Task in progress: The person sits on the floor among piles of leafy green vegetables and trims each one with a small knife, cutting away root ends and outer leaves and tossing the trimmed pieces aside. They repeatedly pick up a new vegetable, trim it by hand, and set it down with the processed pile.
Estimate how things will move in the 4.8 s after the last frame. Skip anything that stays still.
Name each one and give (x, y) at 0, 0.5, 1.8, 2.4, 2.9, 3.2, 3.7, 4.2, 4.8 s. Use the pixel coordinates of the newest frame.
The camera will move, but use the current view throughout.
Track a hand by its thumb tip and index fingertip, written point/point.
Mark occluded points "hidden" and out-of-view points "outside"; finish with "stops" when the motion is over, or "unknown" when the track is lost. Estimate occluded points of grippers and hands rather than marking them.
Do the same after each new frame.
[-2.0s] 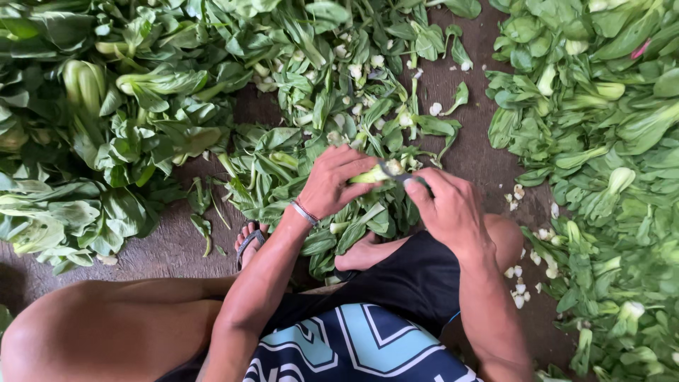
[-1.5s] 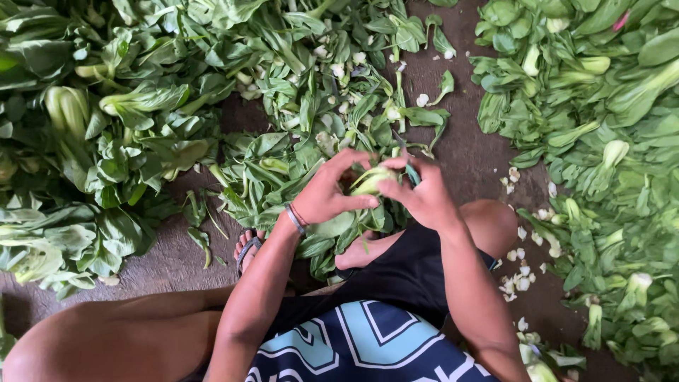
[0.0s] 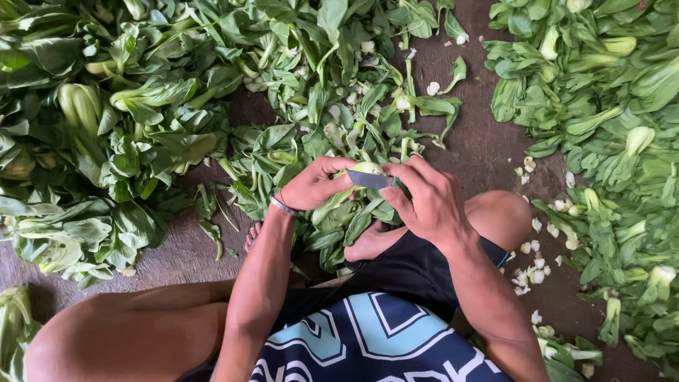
small knife with teal handle: (386, 181) hidden (411, 175) (428, 130) (493, 166) (459, 164) (412, 169) (399, 189) (398, 192)
small bok choy: (359, 174) (349, 192) hidden hidden hidden hidden hidden hidden hidden
large pale bok choy: hidden hidden (178, 143) (343, 109) (433, 166) (417, 173) (358, 163) (370, 170) (368, 185)
left hand: (354, 179)/(367, 178) (345, 197)/(362, 190) (131, 137)/(153, 138) (358, 153)/(344, 128) (358, 180)/(366, 152) (337, 195)/(334, 149) (375, 192)/(367, 139) (378, 206)/(377, 157) (367, 222)/(375, 152)
right hand: (379, 189)/(386, 168) (402, 166)/(398, 166) (400, 172)/(392, 166) (439, 113)/(411, 107) (455, 175)/(465, 144) (405, 197)/(442, 143) (402, 181)/(408, 162) (392, 199)/(408, 179) (395, 204)/(412, 178)

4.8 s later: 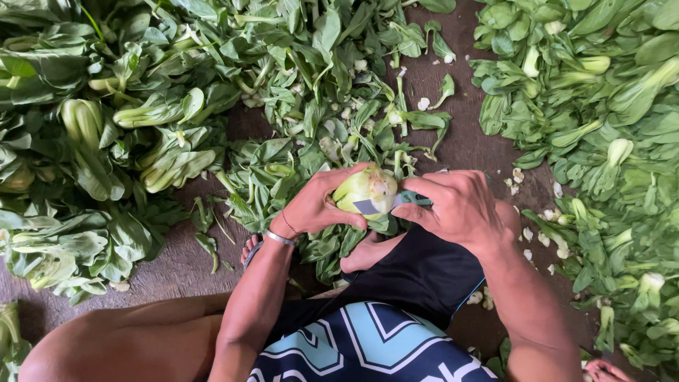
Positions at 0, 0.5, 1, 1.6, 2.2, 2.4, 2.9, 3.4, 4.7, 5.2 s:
small knife with teal handle: (395, 201) (425, 159) (417, 170) (399, 185) (419, 152) (421, 161) (393, 168) (419, 155) (379, 192) (378, 198)
large pale bok choy: (365, 194) (365, 212) (367, 201) (358, 179) (364, 186) (357, 180) (357, 182) (361, 183) (352, 175) (353, 180)
left hand: (365, 230)/(372, 163) (356, 247)/(377, 192) (369, 232)/(368, 171) (360, 209)/(354, 160) (362, 211)/(363, 164) (365, 208)/(349, 155) (367, 207)/(336, 135) (364, 205)/(321, 122) (362, 204)/(355, 154) (367, 203)/(349, 158)
right hand: (392, 212)/(408, 187) (421, 173)/(428, 161) (387, 182)/(394, 159) (374, 191)/(390, 162) (390, 159)/(390, 151) (386, 179)/(396, 139) (371, 183)/(378, 160) (382, 163)/(388, 145) (372, 199)/(389, 187) (370, 204)/(390, 190)

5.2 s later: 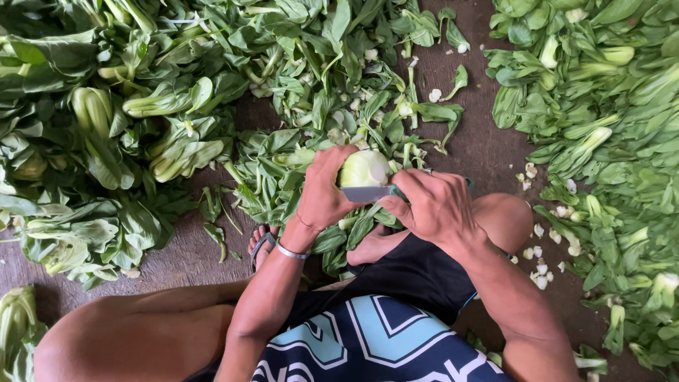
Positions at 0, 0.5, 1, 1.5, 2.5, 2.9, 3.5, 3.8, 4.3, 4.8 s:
small knife with teal handle: (388, 192) (413, 157) (387, 178) (369, 199) (347, 225) (363, 222) (365, 222) (379, 201) (418, 181) (395, 191)
large pale bok choy: (363, 173) (359, 192) (369, 182) (318, 217) hidden hidden hidden hidden hidden hidden
ribbed pale green bok choy: (186, 158) (186, 158) (186, 158) (186, 158) (186, 158) (186, 158) (182, 154) (212, 122) (353, 173) (365, 178)
left hand: (376, 196)/(359, 151) (374, 202)/(363, 164) (371, 205)/(365, 160) (298, 170)/(272, 166) (206, 188)/(169, 190) (174, 169)/(159, 187) (155, 149)/(151, 165) (183, 109)/(166, 103) (348, 169)/(367, 135) (371, 202)/(378, 165)
right hand: (379, 199)/(400, 184) (410, 164)/(425, 163) (360, 202)/(379, 163) (344, 228)/(355, 208) (340, 222)/(331, 218) (349, 217)/(343, 213) (355, 224)/(348, 221) (368, 201)/(368, 196) (419, 183)/(424, 172) (397, 201)/(409, 181)

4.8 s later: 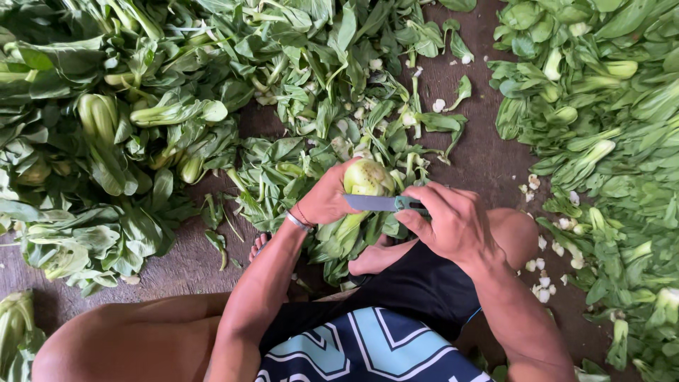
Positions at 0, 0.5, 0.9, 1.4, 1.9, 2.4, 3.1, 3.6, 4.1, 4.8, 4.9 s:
small knife with teal handle: (395, 203) (396, 211) (398, 207) (442, 172) (411, 182) (395, 185) (396, 220) (415, 215) (460, 187) (452, 191) (452, 194)
ribbed pale green bok choy: (366, 189) (364, 200) (364, 201) (360, 208) (370, 179) (364, 184) (337, 275) (322, 256) (418, 186) (383, 194) (378, 188)
left hand: (371, 213)/(379, 176) (369, 236)/(382, 195) (362, 227)/(382, 192) (352, 235)/(378, 196) (361, 175)/(368, 150) (358, 156)/(371, 161) (346, 261)/(330, 249) (334, 253)/(350, 237) (393, 248)/(399, 204) (384, 217)/(387, 168) (383, 211)/(387, 166)
right hand: (397, 213)/(409, 194) (399, 222)/(413, 195) (397, 213)/(410, 190) (438, 173)/(447, 161) (379, 191)/(395, 160) (362, 198)/(381, 173) (377, 223)/(379, 216) (400, 210)/(397, 207) (415, 202)/(435, 173) (423, 203)/(445, 164) (428, 201)/(442, 168)

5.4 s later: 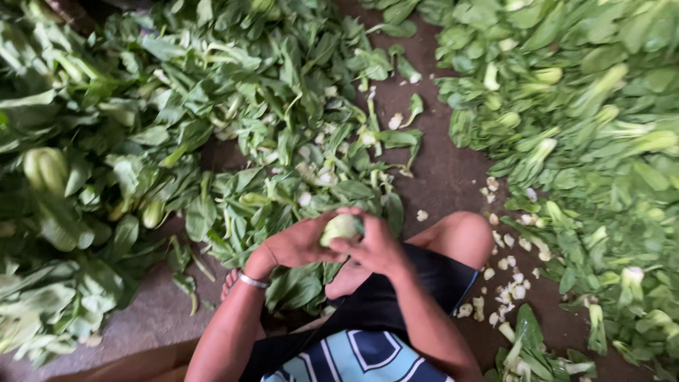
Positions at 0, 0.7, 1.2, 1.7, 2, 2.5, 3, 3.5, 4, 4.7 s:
small knife with teal handle: (359, 228) (545, 177) (325, 240) (334, 226) (328, 223) (387, 166) (397, 208) (379, 209) (382, 187) (346, 214)
long leafy bok choy: (50, 189) (50, 189) (50, 189) (38, 188) (56, 193) (327, 156) (365, 202) (324, 204) (305, 199) (316, 205)
left hand: (341, 256)/(342, 219) (162, 247)/(131, 256) (76, 212)/(81, 219) (80, 205)/(52, 227) (97, 171)/(91, 177) (319, 199)/(313, 186) (352, 238)/(339, 180) (336, 231)/(318, 180) (323, 219)/(315, 176) (333, 227)/(323, 189)
right hand: (336, 239)/(341, 215) (557, 163)/(550, 150) (313, 239)/(308, 233) (325, 227)/(320, 223) (318, 222)/(312, 218) (398, 154)/(377, 151) (351, 219)/(382, 185) (345, 221)/(357, 193) (371, 194)/(375, 175) (337, 223)/(355, 210)

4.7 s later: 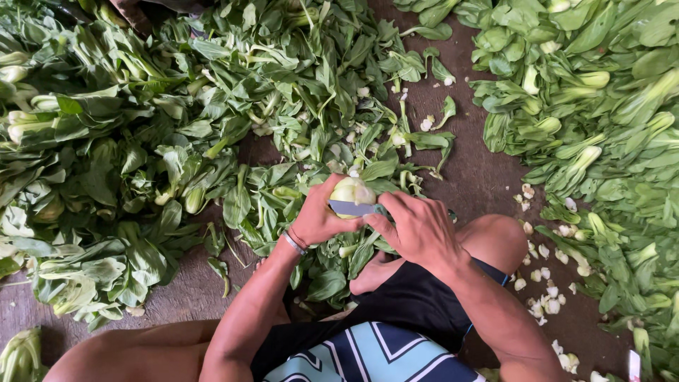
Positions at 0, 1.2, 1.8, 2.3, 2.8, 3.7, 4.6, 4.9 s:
small knife with teal handle: (377, 210) (409, 209) (367, 271) (610, 145) (395, 216) (381, 195) (414, 211) (403, 210)
long leafy bok choy: (350, 198) (359, 205) (323, 259) hidden hidden hidden hidden hidden
slender green bok choy: hidden hidden hidden hidden hidden (150, 213) (342, 227) (342, 227)
light green bok choy: hidden hidden hidden hidden hidden (141, 246) (284, 222) (286, 212)
left hand: (364, 222)/(356, 186) (371, 232)/(359, 193) (341, 254)/(333, 205) (265, 183)/(226, 178) (189, 232)/(160, 245) (181, 206)/(166, 224) (278, 207)/(260, 220) (292, 215)/(279, 212)
right hand: (368, 218)/(386, 206) (382, 220)/(390, 190) (353, 247)/(353, 237) (603, 134)/(594, 123) (385, 206)/(376, 200) (372, 192)/(365, 189) (403, 209)/(397, 203) (392, 209)/(384, 202)

